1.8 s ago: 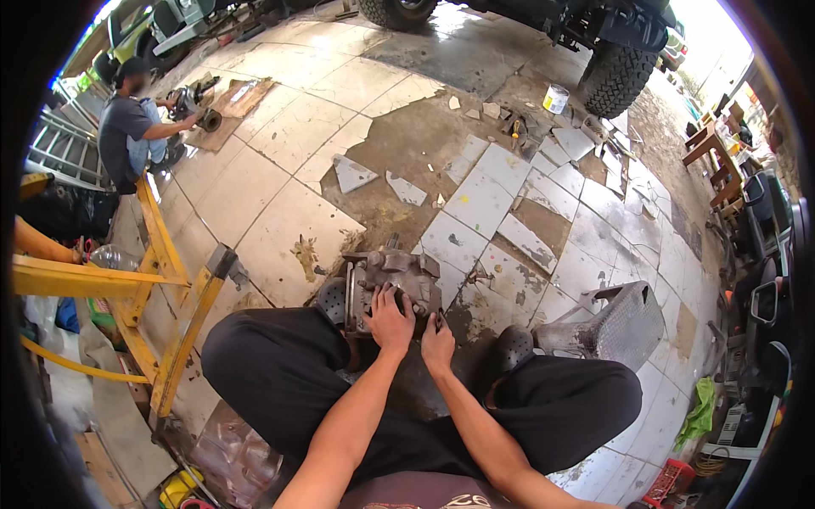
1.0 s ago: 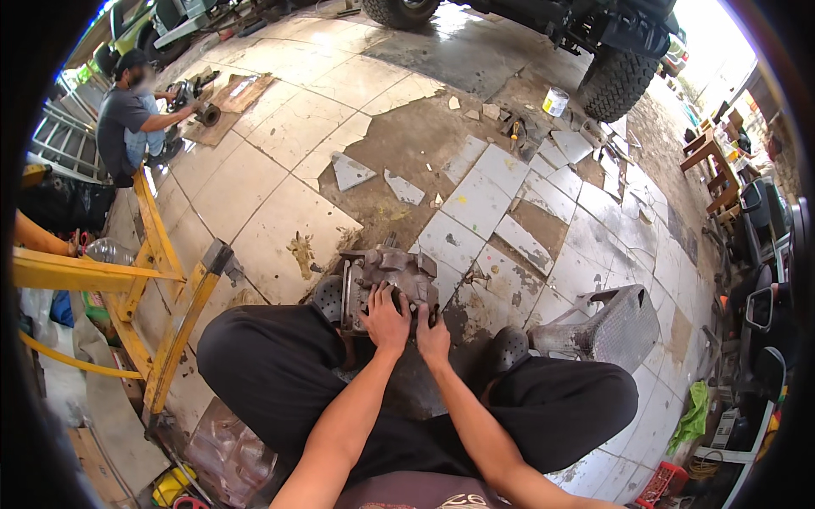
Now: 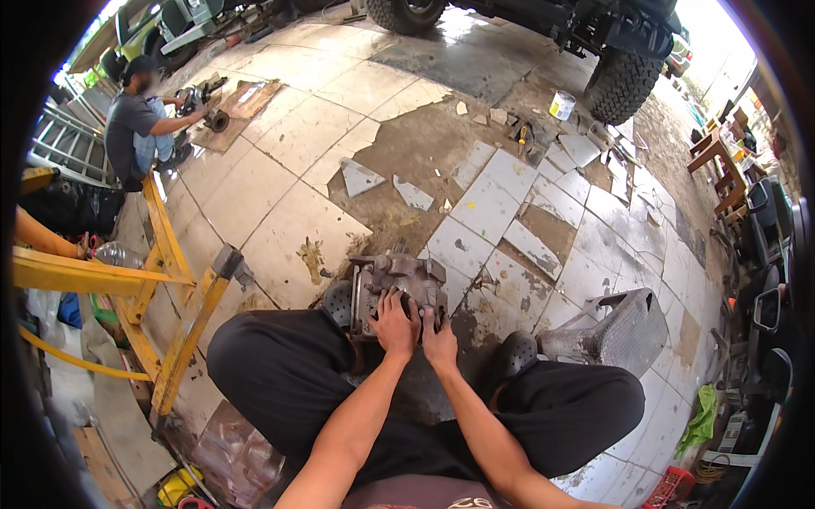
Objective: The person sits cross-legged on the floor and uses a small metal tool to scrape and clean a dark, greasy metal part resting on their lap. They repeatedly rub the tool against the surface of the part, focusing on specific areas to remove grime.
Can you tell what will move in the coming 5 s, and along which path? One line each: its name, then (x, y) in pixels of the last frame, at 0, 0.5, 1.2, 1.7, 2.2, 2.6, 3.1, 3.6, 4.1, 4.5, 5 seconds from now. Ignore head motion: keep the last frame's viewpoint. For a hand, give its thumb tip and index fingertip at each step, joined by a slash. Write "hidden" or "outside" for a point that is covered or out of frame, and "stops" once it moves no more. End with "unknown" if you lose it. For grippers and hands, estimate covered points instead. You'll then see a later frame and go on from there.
right hand: (429, 308)/(445, 314) (432, 306)/(440, 315) (434, 307)/(440, 319) (433, 308)/(443, 316) (440, 306)/(444, 316) stops

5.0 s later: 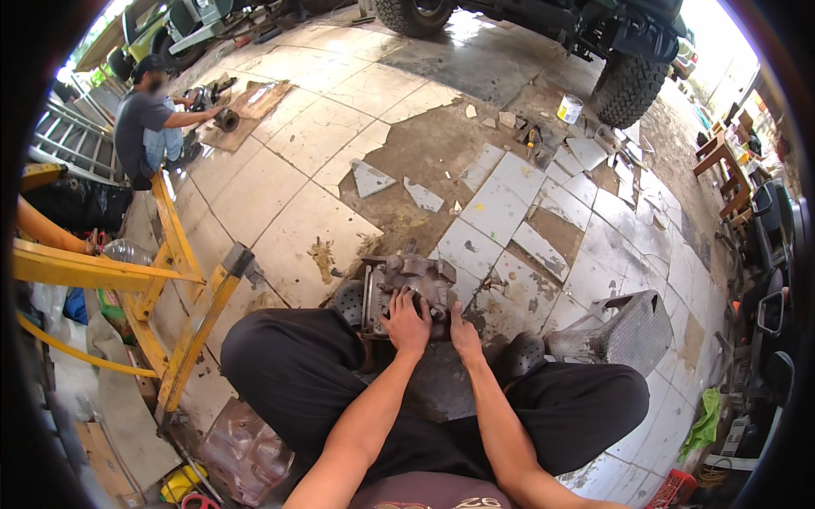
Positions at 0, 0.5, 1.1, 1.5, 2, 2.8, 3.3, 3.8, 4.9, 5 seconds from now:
right hand: (454, 301)/(455, 323) (453, 305)/(453, 324) (454, 303)/(454, 325) (453, 301)/(452, 322) (451, 301)/(452, 321) (458, 301)/(454, 324) (457, 305)/(455, 325) (456, 305)/(453, 321) (450, 303)/(450, 321) (439, 305)/(446, 319)

